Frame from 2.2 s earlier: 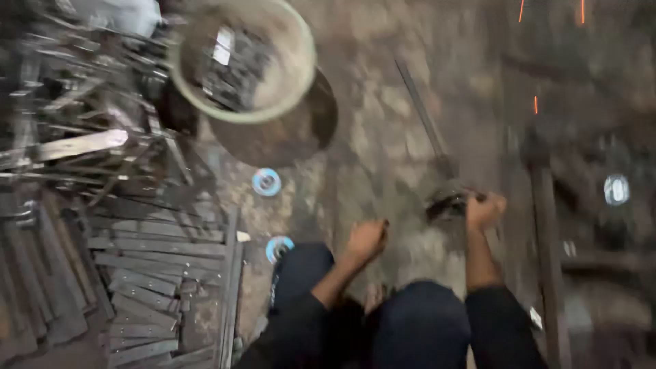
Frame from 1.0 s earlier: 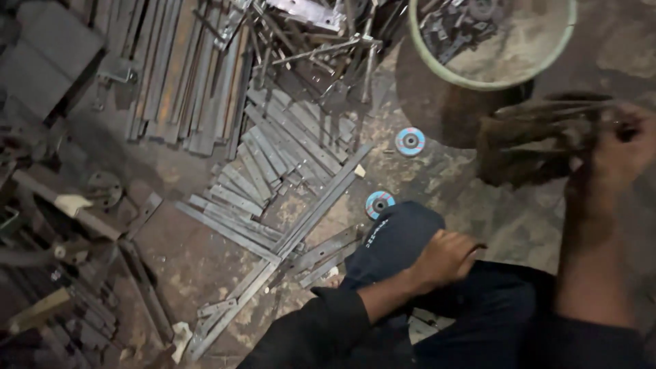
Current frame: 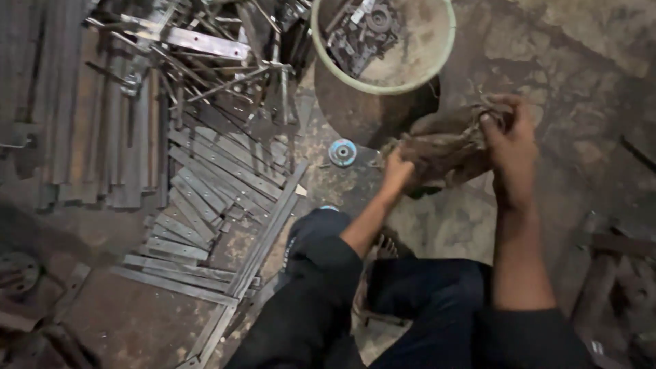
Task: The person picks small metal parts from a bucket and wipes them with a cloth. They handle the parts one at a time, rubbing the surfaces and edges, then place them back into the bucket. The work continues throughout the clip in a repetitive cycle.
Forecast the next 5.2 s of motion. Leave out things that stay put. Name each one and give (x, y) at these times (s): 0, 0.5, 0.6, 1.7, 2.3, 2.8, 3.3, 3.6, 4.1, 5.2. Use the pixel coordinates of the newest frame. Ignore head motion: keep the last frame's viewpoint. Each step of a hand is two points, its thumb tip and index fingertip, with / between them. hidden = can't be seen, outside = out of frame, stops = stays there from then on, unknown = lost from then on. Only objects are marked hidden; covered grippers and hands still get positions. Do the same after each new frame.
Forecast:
dirty brown cloth rag: (449, 149) (469, 176) (464, 194) (452, 182) (480, 155) (452, 178) stops
left hand: (420, 159)/(414, 138) (410, 139)/(419, 137) (396, 147)/(400, 152) (342, 110)/(346, 112) (353, 150)/(327, 133) (407, 171)/(400, 182) (392, 154)/(425, 130) (402, 160)/(423, 139) (426, 181)/(437, 156) (388, 157)/(402, 141)
right hand: (484, 117)/(486, 103) (486, 181)/(518, 158) (481, 199)/(497, 178) (472, 189)/(486, 164) (517, 157)/(554, 140) (486, 175)/(477, 157) (467, 132)/(462, 118) (510, 156)/(478, 129) (487, 165)/(465, 144) (422, 165)/(417, 148)

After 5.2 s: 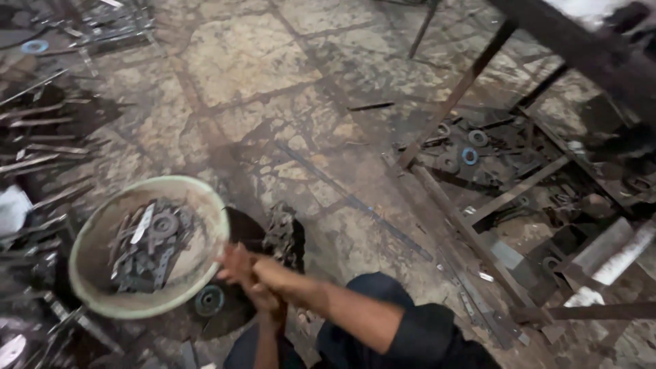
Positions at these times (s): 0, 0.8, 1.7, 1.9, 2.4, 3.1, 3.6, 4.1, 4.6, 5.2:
dirty brown cloth rag: (282, 234) (306, 236) (308, 218) (309, 213) (311, 189) (235, 240) (250, 243) (276, 236) (302, 254) (306, 238)
small flat metal strip with holes: hidden hidden hidden hidden (142, 216) (212, 247) (213, 215) (244, 247) (270, 234) (294, 217)
left hand: (232, 268)/(225, 251) (162, 268)/(154, 273) (122, 252)/(128, 254) (124, 253)/(125, 254) (141, 231)/(156, 232) (217, 243)/(214, 238) (221, 239)/(222, 234) (237, 266)/(247, 268) (263, 245)/(270, 249) (284, 230)/(284, 231)
right hand: (246, 254)/(232, 248) (298, 201)/(306, 195) (336, 192)/(342, 194) (335, 190)/(342, 192) (321, 148)/(330, 137) (222, 245)/(208, 237) (237, 229)/(219, 219) (270, 235)/(257, 226) (298, 224)/(289, 210) (310, 222)/(302, 209)

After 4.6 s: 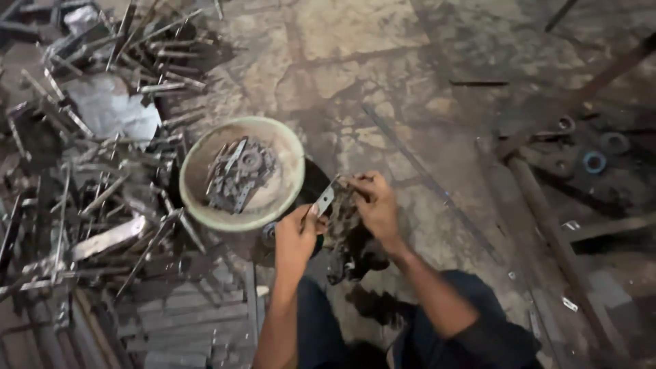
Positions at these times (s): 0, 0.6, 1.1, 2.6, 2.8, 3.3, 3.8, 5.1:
dirty brown cloth rag: (348, 228) (356, 213) (340, 207) (267, 221) (257, 242) (265, 243) (266, 222) (286, 258)
small flat metal strip with holes: (323, 201) (349, 190) (325, 176) (238, 212) (231, 229) (237, 230) (238, 210) (253, 242)
left hand: (314, 210)/(320, 215) (335, 201)/(336, 201) (314, 190)/(320, 191) (236, 231)/(236, 228) (235, 235)/(234, 229) (236, 234)/(235, 228) (233, 237)/(234, 232) (251, 245)/(250, 238)
right hand: (352, 198)/(345, 183) (364, 199)/(359, 184) (354, 170)/(352, 159) (245, 192)/(240, 182) (249, 226)/(238, 220) (249, 216)/(243, 208) (257, 189)/(256, 180) (289, 199)/(285, 202)

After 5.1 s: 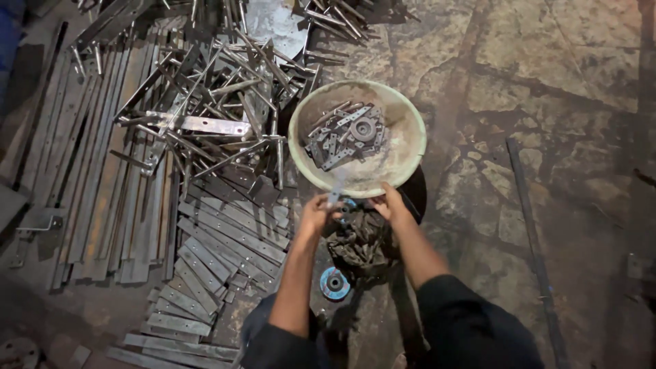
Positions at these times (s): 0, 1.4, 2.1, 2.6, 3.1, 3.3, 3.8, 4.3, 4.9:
pale green plastic basin of metal parts: (357, 138) (368, 162) (368, 186) (442, 241) (643, 367) outside outside outside outside
left hand: (332, 201)/(334, 195) (322, 182)/(300, 181) (308, 204)/(307, 195) (344, 242)/(343, 229) (420, 251)/(424, 238) (541, 263)/(539, 238) outside outside (614, 288)/(610, 297)
right hand: (384, 181)/(379, 181) (445, 171)/(448, 169) (432, 208)/(431, 201) (522, 312)/(523, 302) outside outside outside outside outside

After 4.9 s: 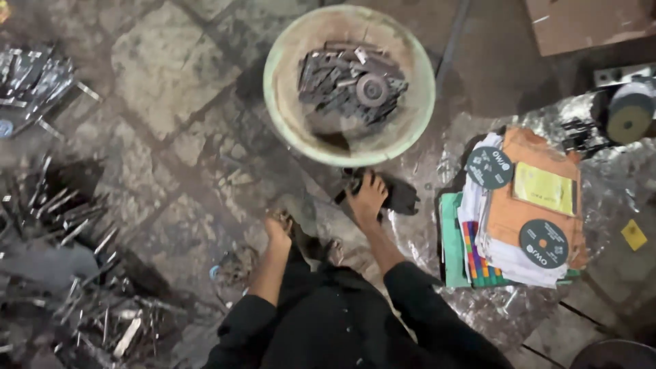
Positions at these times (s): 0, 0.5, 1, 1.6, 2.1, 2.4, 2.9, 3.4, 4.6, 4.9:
dirty brown cloth rag: (238, 266) (238, 266) (238, 266) (198, 287) (235, 269) (275, 251) (381, 201) (457, 188) (416, 97) (360, 96)
left hand: (272, 209)/(280, 207) (232, 327)/(247, 321) (246, 352)/(244, 355) (242, 365)/outside (236, 316)/(214, 320) (256, 283)/(227, 260) (370, 213)/(375, 195) (416, 147)/(418, 140) (320, 40)/(318, 34) (307, 21)/(298, 1)
right hand: (346, 188)/(365, 170) (284, 277)/(275, 265) (241, 291)/(240, 284) (187, 283)/(187, 276) (282, 268)/(288, 261) (280, 267)/(284, 262) (422, 214)/(423, 214) (469, 197)/(502, 194) (424, 80)/(459, 69) (343, 102)/(362, 86)

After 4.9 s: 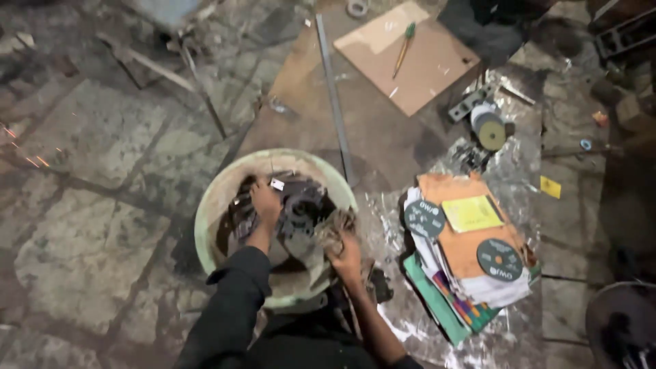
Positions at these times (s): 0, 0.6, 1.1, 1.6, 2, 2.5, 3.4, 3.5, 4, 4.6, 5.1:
dirty brown cloth rag: (335, 232) (346, 243) (310, 204) (301, 206) (319, 206) (332, 202) (331, 202) (342, 213) (317, 225) stops
small flat metal bar with holes: hidden hidden (278, 186) (286, 208) (298, 205) (315, 176) (319, 178) (315, 181) (311, 198) (309, 188) (309, 205)
left hand: (270, 187)/(259, 176) (244, 196)/(243, 191) (273, 199)/(273, 196) (285, 207)/(283, 204) (296, 205)/(298, 196) (310, 196)/(312, 189) (307, 197)/(309, 185) (303, 201)/(308, 191) (308, 213)/(310, 211) (306, 205)/(314, 204) (310, 206)/(316, 210)
right hand: (326, 248)/(338, 229) (355, 240)/(363, 226) (309, 207)/(312, 185) (300, 195)/(304, 181) (316, 198)/(321, 184) (322, 196)/(328, 186) (332, 205)/(332, 190) (349, 188)/(353, 178) (315, 216)/(323, 206) (313, 217)/(314, 204) (323, 217)/(321, 205)

